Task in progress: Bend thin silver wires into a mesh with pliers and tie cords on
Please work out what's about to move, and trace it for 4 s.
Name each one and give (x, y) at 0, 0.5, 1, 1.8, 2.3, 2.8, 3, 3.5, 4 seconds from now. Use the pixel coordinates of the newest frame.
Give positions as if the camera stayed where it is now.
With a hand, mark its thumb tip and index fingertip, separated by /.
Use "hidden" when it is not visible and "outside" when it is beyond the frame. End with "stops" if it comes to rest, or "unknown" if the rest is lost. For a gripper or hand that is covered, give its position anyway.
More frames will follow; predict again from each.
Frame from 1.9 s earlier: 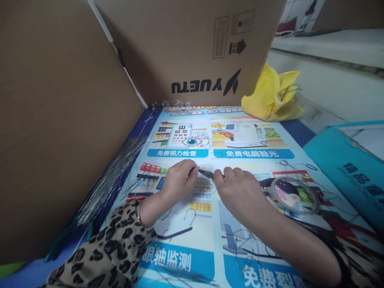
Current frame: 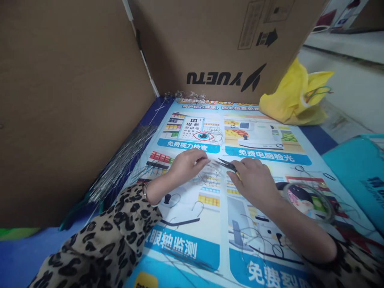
yellow-handled needle-nose pliers: (233, 168) (234, 169) (233, 169) (237, 168) (246, 168) (242, 174) (243, 171) (242, 173) (244, 176)
silver wire mesh: (207, 173) (208, 174) (204, 182) stops
short thin silver wire: hidden hidden hidden hidden (228, 178) (226, 184) (224, 177) (229, 184) (233, 186)
left hand: (208, 160)/(207, 162) (208, 158)/(207, 162) (177, 187)/(175, 191) (176, 197)/(175, 200) (233, 182)/(229, 172) (230, 180)/(222, 178) (222, 176)/(217, 172) (235, 185)/(228, 177) (232, 183)/(226, 187)
right hand: (231, 171)/(234, 165) (231, 172)/(232, 163) (231, 174)/(233, 165) (245, 177)/(242, 171) (237, 175)/(233, 173) (233, 181)/(229, 181) (233, 179)/(228, 179) (232, 181)/(230, 182) (235, 182)/(240, 190)

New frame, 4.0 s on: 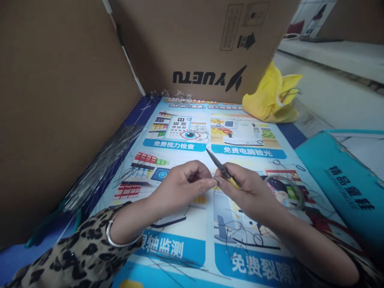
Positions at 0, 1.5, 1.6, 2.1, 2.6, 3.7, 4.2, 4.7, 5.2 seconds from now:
yellow-handled needle-nose pliers: (225, 172) (211, 180) (207, 187) (207, 184) (209, 182) (208, 183) (208, 182) (209, 187) (210, 183)
short thin silver wire: (215, 182) (195, 156) (194, 161) (194, 159) (197, 160) (196, 160) (196, 160) (194, 164) (195, 159)
left hand: (213, 179)/(208, 183) (184, 150)/(185, 151) (184, 149)/(184, 151) (186, 156)/(190, 157) (192, 162)/(193, 160) (192, 157)/(188, 158) (193, 159)/(190, 159) (194, 158)/(188, 162) (193, 155)/(189, 157)
right hand: (217, 178)/(221, 186) (211, 186)/(203, 196) (208, 191)/(200, 204) (208, 189)/(201, 202) (205, 188)/(207, 201) (206, 188)/(204, 198) (203, 186)/(205, 200) (200, 191)/(205, 199) (204, 189)/(207, 197)

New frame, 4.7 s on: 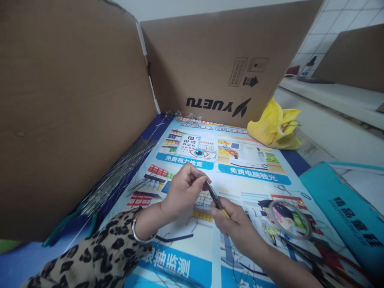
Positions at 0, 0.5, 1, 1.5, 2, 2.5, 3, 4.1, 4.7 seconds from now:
yellow-handled needle-nose pliers: (218, 204) (219, 201) (223, 195) (219, 198) (219, 200) (219, 200) (220, 203) (217, 200) (216, 201)
right hand: (211, 207)/(214, 216) (214, 206)/(216, 214) (218, 199)/(221, 211) (215, 200)/(217, 214) (214, 203)/(218, 217) (214, 203)/(218, 216) (214, 206)/(219, 217) (210, 202)/(212, 214) (210, 204)/(209, 212)

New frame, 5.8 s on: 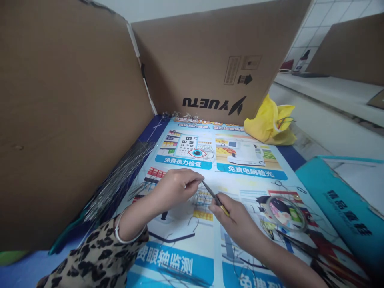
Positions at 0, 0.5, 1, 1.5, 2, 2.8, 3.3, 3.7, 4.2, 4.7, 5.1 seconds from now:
yellow-handled needle-nose pliers: (218, 202) (221, 200) (218, 201) (218, 201) (222, 201) (228, 207) (224, 209) (228, 195) (223, 200) (222, 203) (221, 204)
short thin silver wire: (202, 181) (205, 179) (206, 178) (206, 179) (204, 183) (204, 193) (199, 193) (201, 187) (202, 195) (202, 197) (207, 193)
left hand: (197, 182)/(205, 182) (203, 181)/(207, 181) (205, 181)/(208, 178) (203, 182)/(208, 180) (196, 183)/(206, 184) (201, 188)/(206, 192) (205, 180)/(202, 184) (203, 180)/(199, 188) (206, 190)/(201, 196) (204, 193)/(198, 199) (205, 191)/(195, 199)
right hand: (211, 205)/(215, 211) (213, 202)/(217, 206) (210, 202)/(212, 207) (210, 202)/(215, 208) (215, 205)/(221, 210) (225, 218)/(232, 219) (218, 215)/(222, 217) (229, 197)/(230, 195) (228, 199)/(227, 199) (228, 199)/(229, 203) (226, 203)/(227, 207)

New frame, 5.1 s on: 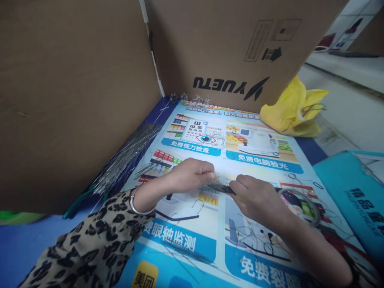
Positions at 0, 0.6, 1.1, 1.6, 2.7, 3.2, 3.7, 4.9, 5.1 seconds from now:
yellow-handled needle-nose pliers: (229, 190) (234, 193) (238, 181) (235, 182) (237, 183) (234, 185) (240, 179) (237, 177) (237, 177)
silver wire mesh: (208, 187) (209, 189) (208, 183) (207, 185) (208, 186) (207, 185) (208, 178) (205, 177) (205, 177)
short thin silver wire: (216, 178) (216, 178) (215, 170) (213, 175) (214, 175) (213, 174) (211, 165) hidden hidden
left hand: (215, 175)/(203, 183) (217, 174)/(211, 182) (213, 163)/(210, 174) (215, 167)/(214, 177) (218, 166)/(215, 170) (216, 167)/(214, 171) (210, 161)/(211, 164) (192, 163)/(196, 163) (186, 171)/(198, 172)
right hand: (235, 191)/(236, 194) (229, 196)/(229, 194) (241, 181)/(243, 183) (242, 182)/(243, 186) (240, 182)/(245, 188) (230, 189)/(235, 189) (234, 183)/(239, 180) (231, 180)/(234, 181) (230, 179)/(235, 182)

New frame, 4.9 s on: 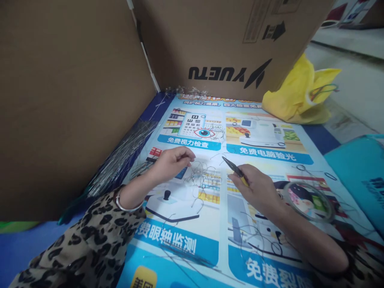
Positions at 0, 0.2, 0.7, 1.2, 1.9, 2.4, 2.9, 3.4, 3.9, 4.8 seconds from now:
yellow-handled needle-nose pliers: (239, 172) (239, 171) (238, 173) (238, 175) (232, 178) (231, 179) (231, 180) (233, 181) (232, 182) (232, 177)
silver wire mesh: (204, 174) (203, 174) (206, 176) (206, 175) (206, 179) (206, 181) (206, 185) (207, 187) (206, 187) (205, 177)
left hand: (189, 159)/(194, 160) (183, 169)/(195, 168) (190, 179)/(198, 171) (195, 177)/(196, 173) (198, 177)/(201, 175) (198, 179)/(203, 174) (199, 184)/(203, 177) (199, 187)/(203, 177) (200, 181)/(204, 180) (197, 170)/(203, 169)

